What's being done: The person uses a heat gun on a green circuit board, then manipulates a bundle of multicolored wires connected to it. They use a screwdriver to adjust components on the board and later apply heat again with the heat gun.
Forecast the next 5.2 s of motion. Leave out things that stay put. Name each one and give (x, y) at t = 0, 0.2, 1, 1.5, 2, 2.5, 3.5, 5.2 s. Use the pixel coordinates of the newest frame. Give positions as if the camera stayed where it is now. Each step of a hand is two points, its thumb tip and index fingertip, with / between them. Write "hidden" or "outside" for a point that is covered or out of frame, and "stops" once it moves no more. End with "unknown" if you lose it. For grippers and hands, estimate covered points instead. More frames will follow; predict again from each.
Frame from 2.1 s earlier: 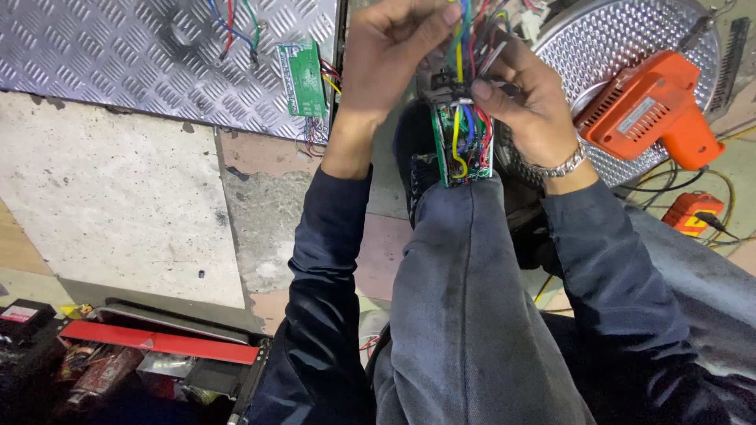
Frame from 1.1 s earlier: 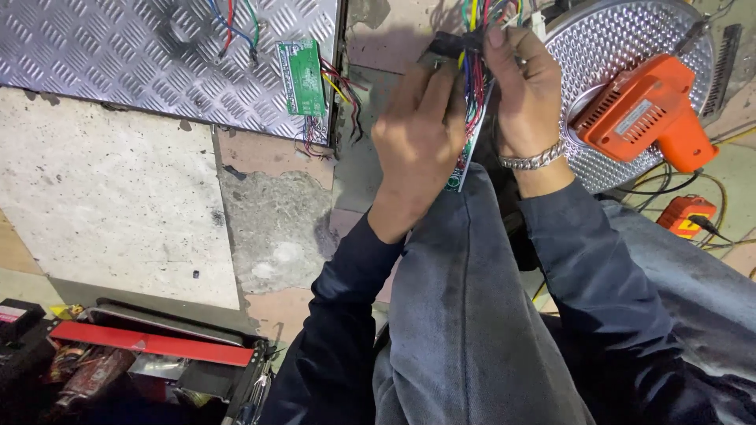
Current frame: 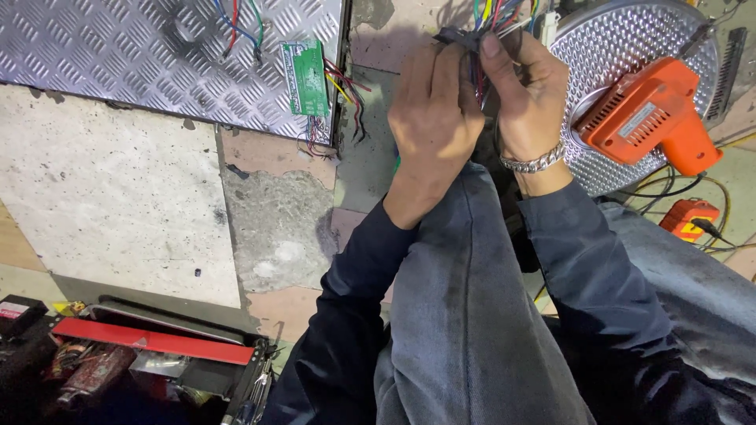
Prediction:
long green circuit board with multicolored wires and black end cap: (476, 80) (478, 105) (496, 120) (504, 120) (500, 140) (495, 139) (489, 137) (473, 72)
left hand: (457, 64)/(460, 52) (460, 70)/(458, 67) (484, 83)/(473, 71) (504, 91)/(498, 73) (480, 123)/(495, 91) (460, 78)/(455, 31) (458, 75)/(455, 49) outside
right hand: (489, 40)/(487, 68) (502, 29)/(513, 84) (545, 11)/(535, 100) (550, 9)/(545, 93) (498, 62)/(511, 86) (500, 53)/(497, 59) (482, 67)/(492, 63) (729, 16)/(747, 43)

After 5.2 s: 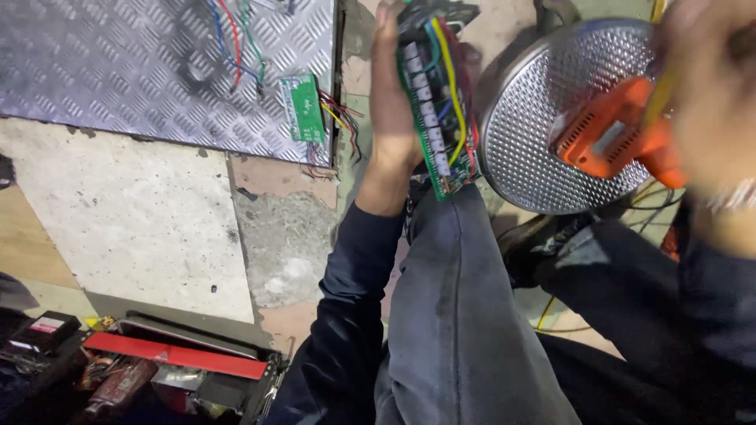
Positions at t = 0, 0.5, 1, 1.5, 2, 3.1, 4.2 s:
long green circuit board with multicolored wires and black end cap: (437, 100) (363, 116) (365, 114) (366, 113) (373, 120) (380, 117) (369, 140)
yellow-handled screwdriver: (659, 97) (433, 151) (436, 140) (439, 136) (435, 143) (445, 138) (456, 67)
left hand: (389, 30)/(388, 5) (287, 47)/(344, 40) (288, 51)/(334, 26) (312, 52)/(303, 13) (354, 90)/(325, 69) (408, 156)/(338, 110) (391, 162)/(356, 129)
right hand: (640, 51)/(657, 75) (439, 158)/(435, 144) (443, 149)/(441, 140) (449, 152)/(451, 152) (439, 159)/(435, 145) (440, 141)/(436, 139) (397, 97)/(426, 101)

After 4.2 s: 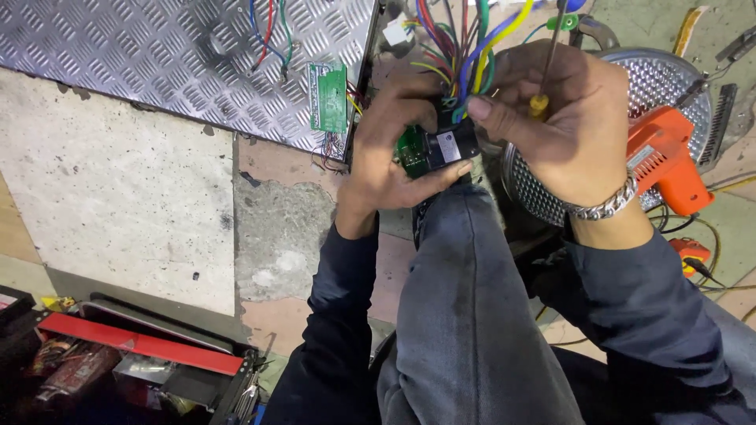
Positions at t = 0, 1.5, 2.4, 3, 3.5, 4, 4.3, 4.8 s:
long green circuit board with multicolored wires and black end cap: (442, 136) (423, 156) (426, 168) (427, 167) (446, 154) (438, 157) (423, 156) (410, 162)
yellow-handled screwdriver: (546, 73) (528, 111) (490, 102) (492, 102) (460, 104) (464, 87) (514, 78) (511, 118)
left hand: (467, 161)/(434, 123) (388, 85)/(431, 85) (386, 93)/(399, 74) (389, 89)/(410, 87) (427, 106)/(408, 93) (419, 105)/(398, 97) (378, 94)/(385, 71) (356, 80)/(429, 94)
right hand: (474, 96)/(508, 104) (481, 131)/(483, 130) (446, 129)/(450, 117) (453, 121)/(452, 108) (464, 100)/(455, 91) (449, 96)/(452, 95) (472, 84)/(474, 93) (509, 115)/(502, 142)

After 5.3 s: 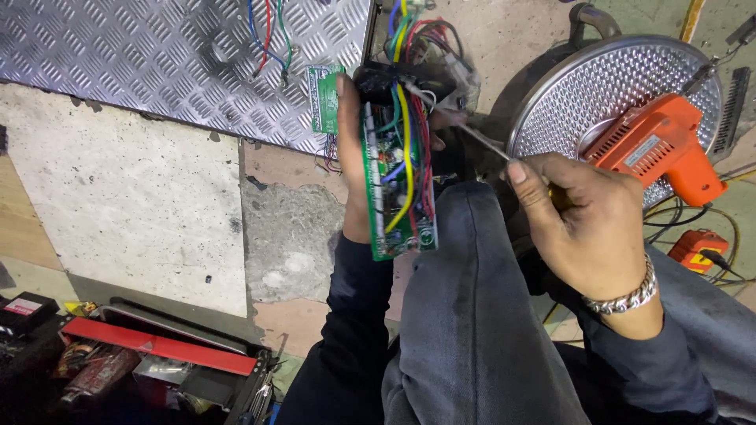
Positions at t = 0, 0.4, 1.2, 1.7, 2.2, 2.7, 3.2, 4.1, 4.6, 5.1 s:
long green circuit board with multicolored wires and black end cap: (399, 163) (407, 155) (406, 154) (399, 155) (402, 156) (424, 144) (415, 152) (401, 151) (403, 153) (393, 159)
yellow-handled screwdriver: (502, 153) (499, 153) (489, 151) (481, 149) (483, 150) (472, 145) (474, 158) (464, 160) (455, 163) (445, 162)
left hand: (344, 81)/(419, 73) (359, 88)/(381, 72) (368, 93)/(372, 83) (340, 84)/(365, 79) (352, 87)/(367, 63) (386, 101)/(367, 86) (372, 111)/(358, 98) (347, 105)/(353, 95) (335, 106)/(346, 82) (323, 103)/(351, 67)
right hand: (513, 171)/(515, 179) (510, 167)/(519, 173) (499, 162)/(512, 181) (495, 163)/(503, 171) (496, 163)/(504, 172) (483, 161)/(490, 166) (485, 172)/(494, 174) (473, 176)/(479, 177) (458, 173)/(459, 189) (450, 174)/(451, 197)

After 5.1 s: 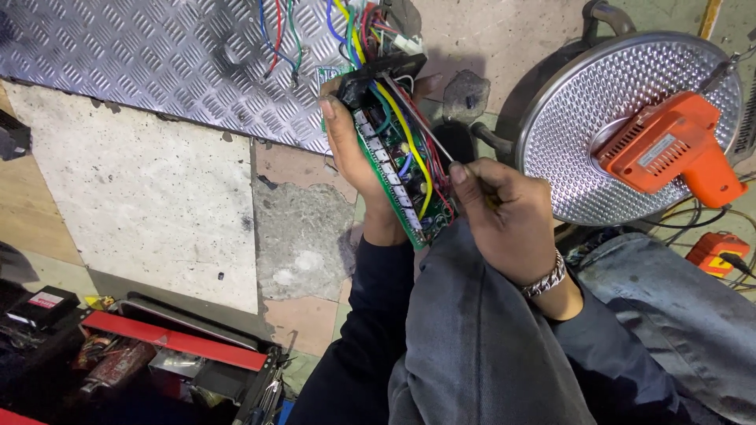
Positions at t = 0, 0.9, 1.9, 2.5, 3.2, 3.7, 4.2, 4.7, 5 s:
long green circuit board with multicolored wires and black end cap: (399, 158) (406, 140) (445, 129) (448, 106) (486, 125) (494, 144) (525, 121) (528, 126) (515, 126)
yellow-handled screwdriver: (451, 161) (449, 163) (502, 117) (505, 118) (529, 97) (555, 70) (587, 37) (563, 62) (540, 63)
left hand: (330, 103)/(357, 67) (346, 104)/(346, 67) (422, 125)/(406, 89) (413, 133)/(386, 78) (430, 71)/(411, 73) (468, 128)/(482, 116) (472, 125)/(481, 120) (484, 147)/(497, 140) (475, 153)/(484, 144)
right hand: (456, 173)/(457, 196) (434, 171)/(428, 156) (461, 145)/(463, 152) (462, 145)/(468, 149) (490, 129)/(503, 136) (499, 121)/(524, 124) (560, 101)/(528, 63) (518, 171)/(520, 101) (507, 165)/(512, 107)

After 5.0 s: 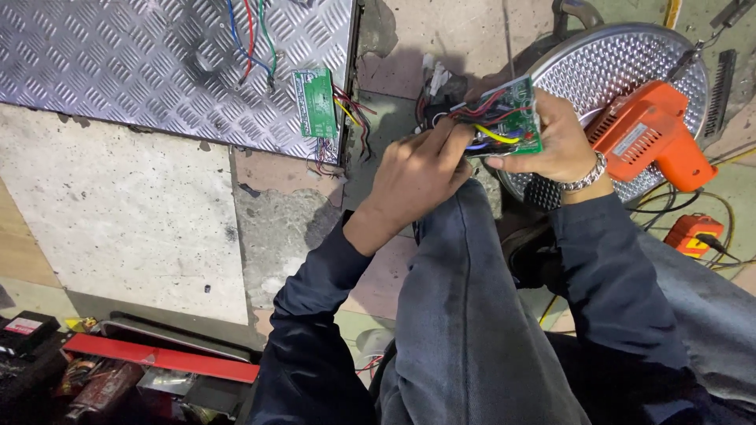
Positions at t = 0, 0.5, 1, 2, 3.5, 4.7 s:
long green circuit board with multicolored wires and black end cap: (490, 120) (535, 100) (527, 93) (502, 96) (500, 91) (418, 104)
yellow-handled screwdriver: (510, 57) (628, 13) (624, 4) (500, 140) (499, 138) (485, 84)
left hand: (453, 149)/(461, 140) (396, 121)/(392, 112) (340, 137)/(334, 127) (351, 129)/(316, 96) (327, 104)/(289, 83) (404, 115)/(414, 102)
right hand: (486, 159)/(486, 102) (559, 138)/(566, 51) (562, 117)/(586, 24) (527, 126)/(542, 44) (520, 112)/(515, 39) (472, 58)/(452, 42)

